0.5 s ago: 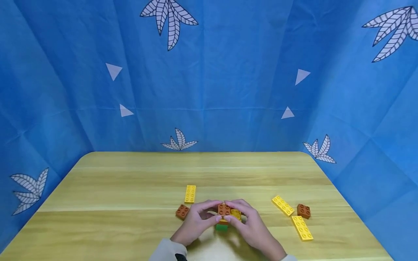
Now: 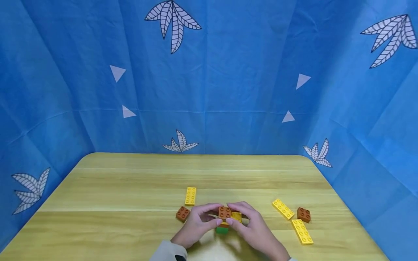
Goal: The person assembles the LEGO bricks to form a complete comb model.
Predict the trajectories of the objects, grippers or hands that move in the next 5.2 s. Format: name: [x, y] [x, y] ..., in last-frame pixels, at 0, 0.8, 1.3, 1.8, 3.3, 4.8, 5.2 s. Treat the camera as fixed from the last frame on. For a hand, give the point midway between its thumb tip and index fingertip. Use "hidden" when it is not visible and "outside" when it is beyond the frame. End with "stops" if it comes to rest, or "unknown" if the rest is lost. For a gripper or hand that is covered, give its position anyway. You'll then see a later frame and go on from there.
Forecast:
yellow 2x4 LEGO plate: [283, 209] [283, 209] [283, 208] [282, 207] [278, 202] [241, 202] [233, 208]
right hand: [228, 210] [252, 202] [267, 200] [279, 204] [278, 202] [244, 202] [236, 208]

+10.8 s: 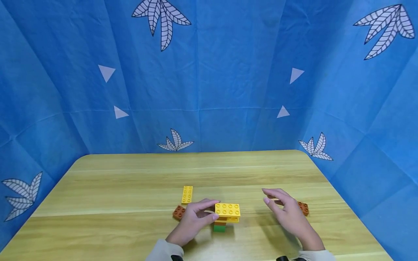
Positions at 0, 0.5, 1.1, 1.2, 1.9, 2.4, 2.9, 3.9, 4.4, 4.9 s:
brown 2x2 LEGO brick: [304, 209] [304, 209] [304, 209] [304, 209] [301, 207] [293, 198] [262, 195] [233, 202] [227, 203] [221, 205]
right hand: [264, 192] [294, 191] [303, 200] [302, 200] [300, 203] [293, 193] [263, 192] [234, 199] [228, 200] [223, 203]

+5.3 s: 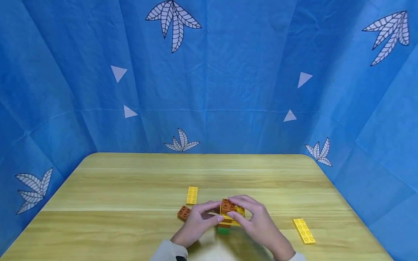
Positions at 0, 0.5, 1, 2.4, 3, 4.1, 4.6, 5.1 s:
yellow 2x4 LEGO plate: [304, 231] [304, 231] [304, 231] [304, 231] hidden [305, 226] [304, 225] [294, 216]
right hand: [228, 205] [228, 205] [230, 203] [241, 202] [280, 205] [301, 225] [303, 226] [296, 218]

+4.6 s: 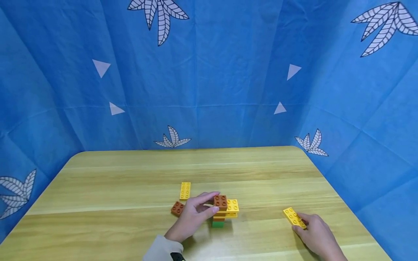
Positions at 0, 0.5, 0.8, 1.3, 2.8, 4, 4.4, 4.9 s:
yellow 2x4 LEGO plate: [294, 218] [285, 210] [274, 201] [252, 194] [226, 200] stops
right hand: [294, 218] [287, 211] [276, 203] [253, 195] [230, 198] stops

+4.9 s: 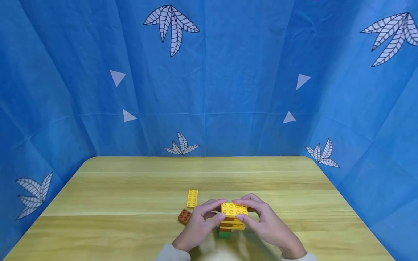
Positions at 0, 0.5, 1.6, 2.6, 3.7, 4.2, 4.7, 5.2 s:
brown 2x2 LEGO brick: [185, 217] [185, 217] [185, 217] [185, 215] [210, 199] [220, 201] [225, 201] [227, 202]
left hand: [227, 205] [228, 205] [189, 206] [190, 216] [212, 198] [223, 199] [228, 198] [230, 199]

